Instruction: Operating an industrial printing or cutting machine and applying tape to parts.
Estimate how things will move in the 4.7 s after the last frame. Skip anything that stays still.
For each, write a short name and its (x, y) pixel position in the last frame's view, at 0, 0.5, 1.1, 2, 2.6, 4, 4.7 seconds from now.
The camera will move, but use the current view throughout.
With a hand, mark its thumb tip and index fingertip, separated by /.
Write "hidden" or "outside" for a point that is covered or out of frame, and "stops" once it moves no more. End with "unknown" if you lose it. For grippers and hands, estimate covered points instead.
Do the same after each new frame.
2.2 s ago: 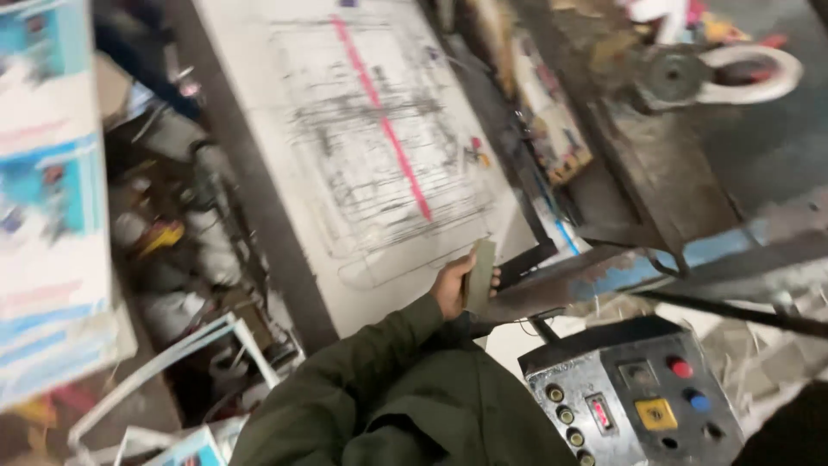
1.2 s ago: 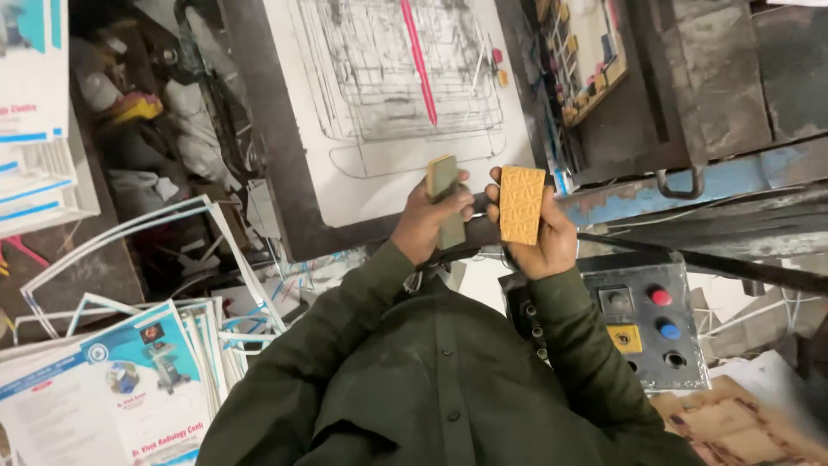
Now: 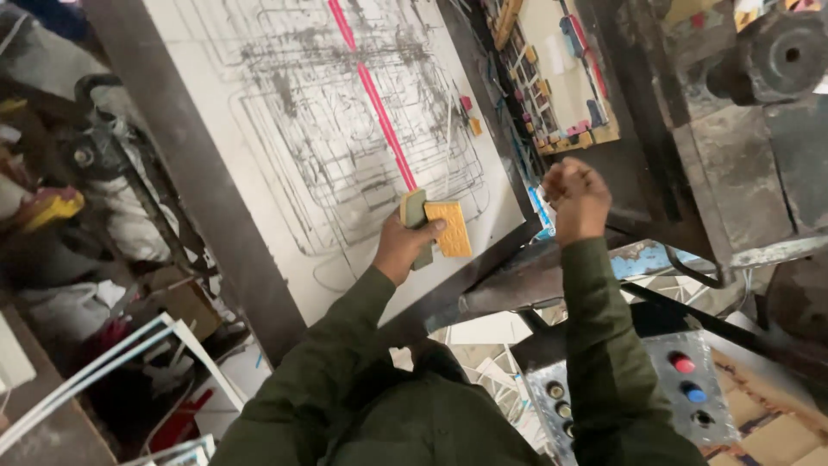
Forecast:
narrow green and yellow foam block: (415, 223) (408, 203) (412, 197) (410, 197) (409, 198) (529, 127) (542, 124)
wide yellow and green foam block: (449, 229) (440, 199) (444, 194) (442, 195) (441, 197) (563, 124) (571, 122)
small red and blue foam piece: (596, 113) (596, 113) (602, 119) (600, 124) (593, 118) (777, 203) (775, 204)
left hand: (444, 225)/(438, 208) (429, 192)/(424, 182) (431, 192)/(427, 180) (430, 191)/(426, 179) (430, 191)/(426, 181) (548, 120)/(545, 116) (560, 120)/(558, 116)
right hand: (569, 170)/(566, 160) (607, 132)/(598, 114) (609, 128)/(597, 113) (604, 124)/(588, 125) (604, 116)/(588, 122) (743, 216)/(752, 212) (737, 220)/(755, 216)

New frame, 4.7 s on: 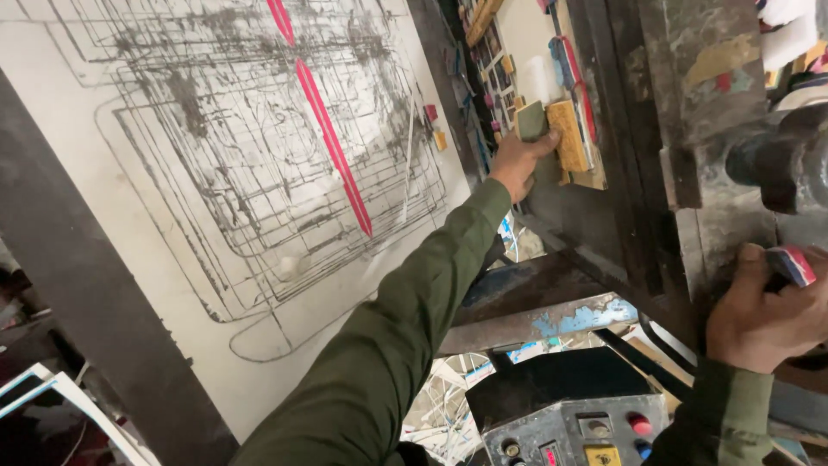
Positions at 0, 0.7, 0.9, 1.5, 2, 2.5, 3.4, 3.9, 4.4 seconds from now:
narrow green and yellow foam block: (534, 135) (534, 126) (532, 127) (533, 133) (536, 129) (548, 134) (545, 127) (550, 128) (521, 136)
wide yellow and green foam block: (568, 136) (564, 136) (563, 139) (562, 135) (566, 130) (575, 134) (576, 129) (578, 128) (551, 134)
small red and blue foam piece: (792, 267) (783, 246) (789, 248) (795, 244) (793, 239) (823, 240) outside outside outside
left hand: (556, 134)/(554, 126) (559, 130)/(555, 115) (558, 130)/(550, 111) (555, 135)/(554, 126) (565, 130)/(558, 115) (572, 132)/(556, 116) (578, 131)/(574, 119) (582, 131)/(576, 114) (549, 134)/(544, 124)
right hand: (745, 278)/(767, 276) (733, 272)/(754, 279) (736, 271)/(754, 275) (736, 267)/(756, 271) (732, 261)/(754, 265) (735, 249)/(759, 256) (750, 248)/(776, 251) (784, 248)/(799, 246) (781, 241)/(809, 238)

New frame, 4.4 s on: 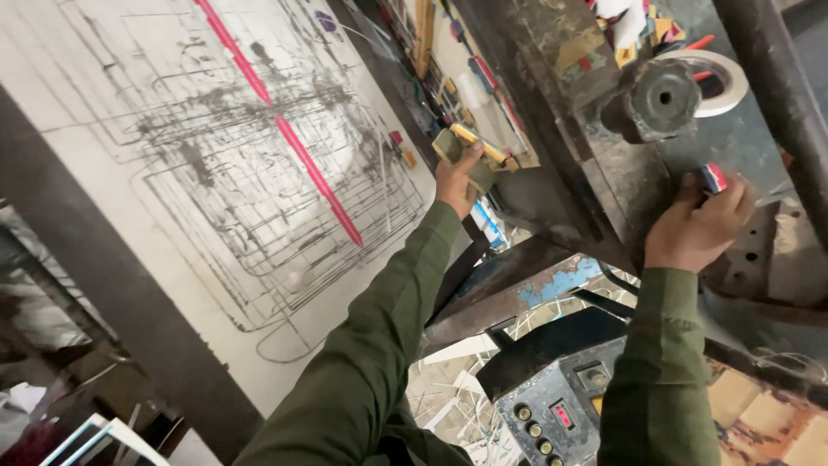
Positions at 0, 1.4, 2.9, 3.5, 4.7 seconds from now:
narrow green and yellow foam block: (455, 153) (430, 268) outside outside outside
wide yellow and green foam block: (480, 145) (448, 250) outside outside outside
small red and blue foam piece: (714, 179) (688, 201) outside outside hidden
white tape roll: (702, 83) (702, 83) hidden (543, 402) outside
left hand: (476, 146)/(473, 138) (433, 257)/(445, 242) outside/(430, 418) outside/(448, 431) outside
right hand: (688, 188)/(708, 181) (695, 196)/(709, 176) (716, 220)/(724, 205) (539, 435)/(555, 427) outside

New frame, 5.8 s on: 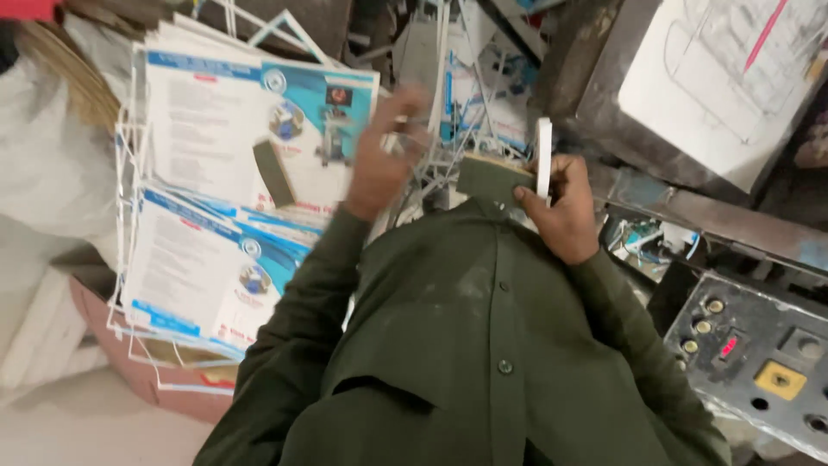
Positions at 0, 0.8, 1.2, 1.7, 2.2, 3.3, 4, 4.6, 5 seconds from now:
wide yellow and green foam block: (494, 181) (499, 168) (489, 172) (484, 168) (495, 168) (539, 149) (532, 148) stops
white tape roll: (543, 162) (547, 163) (542, 163) (545, 197) (568, 185) (571, 158) (565, 154) (565, 170) (545, 190)
left hand: (424, 136)/(419, 97) (527, 166)/(532, 133) (515, 162)/(519, 142) (505, 156)/(502, 152) (492, 156)/(504, 145) (523, 170)/(546, 122) (523, 181)/(540, 129) (522, 153)/(538, 125) (519, 150)/(534, 117)
right hand: (518, 188)/(539, 168) (526, 200)/(546, 181) (518, 202)/(539, 179) (538, 202)/(536, 184) (575, 186)/(562, 183) (566, 186)/(560, 189) (547, 187)/(544, 191) (544, 183)/(546, 186) (543, 183)/(537, 201)

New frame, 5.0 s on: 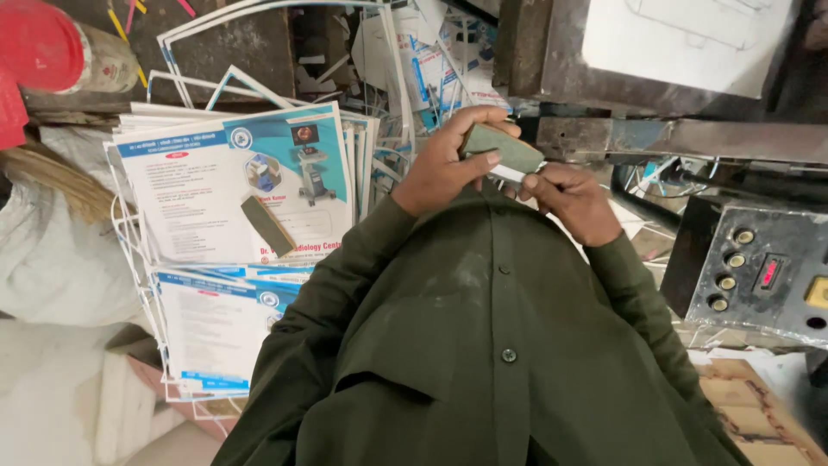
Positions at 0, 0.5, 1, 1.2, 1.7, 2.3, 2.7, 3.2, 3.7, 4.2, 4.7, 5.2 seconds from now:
wide yellow and green foam block: (503, 153) (497, 152) (488, 137) (489, 158) (504, 189) (510, 188) (504, 175) (516, 181) (517, 178) (525, 173) (516, 180) (500, 187)
white tape roll: (533, 185) (524, 190) (545, 145) (574, 143) (533, 164) (563, 160) (564, 174) (558, 169) (555, 166) (554, 191) stops
left hand: (494, 157)/(503, 117) (501, 168)/(488, 122) (482, 139)/(476, 110) (472, 138)/(474, 124) (521, 159)/(520, 140) (514, 171)/(522, 139) (511, 193)/(510, 117) (524, 206)/(525, 152) (519, 180)/(526, 158) (517, 167)/(528, 145) (498, 158)/(507, 136) (514, 198)/(503, 166)
right hand: (529, 180)/(527, 198) (526, 187)/(515, 199) (545, 171)/(532, 177) (583, 162)/(560, 156) (531, 173)/(542, 122) (566, 169)/(563, 164) (568, 203)/(562, 199) (535, 197)/(536, 194) (530, 194)/(532, 191) (552, 201)/(542, 210) (547, 197)/(537, 212) (533, 216)/(528, 214)

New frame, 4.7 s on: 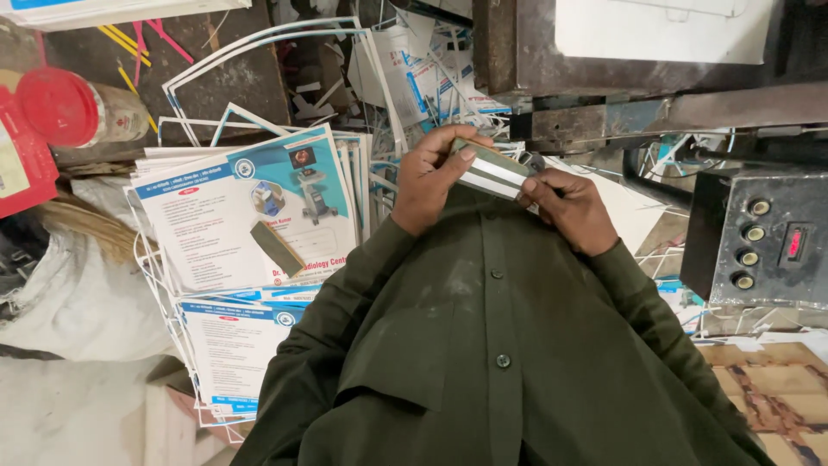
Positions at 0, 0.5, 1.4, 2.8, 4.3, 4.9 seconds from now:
wide yellow and green foam block: (490, 171) (478, 180) (487, 190) (481, 195) (498, 189) (497, 194)
white tape roll: (533, 171) (529, 173) (522, 177) (516, 169) (566, 156) (559, 154)
left hand: (468, 154)/(474, 130) (493, 189)/(478, 160) (494, 195)/(487, 179) (488, 181)/(487, 180) (486, 208)/(482, 174) (463, 209)/(492, 156)
right hand: (529, 182)/(523, 199) (515, 203)/(511, 202) (515, 196)/(512, 201) (538, 171)/(525, 151) (580, 172)/(576, 170) (534, 198)/(537, 194)

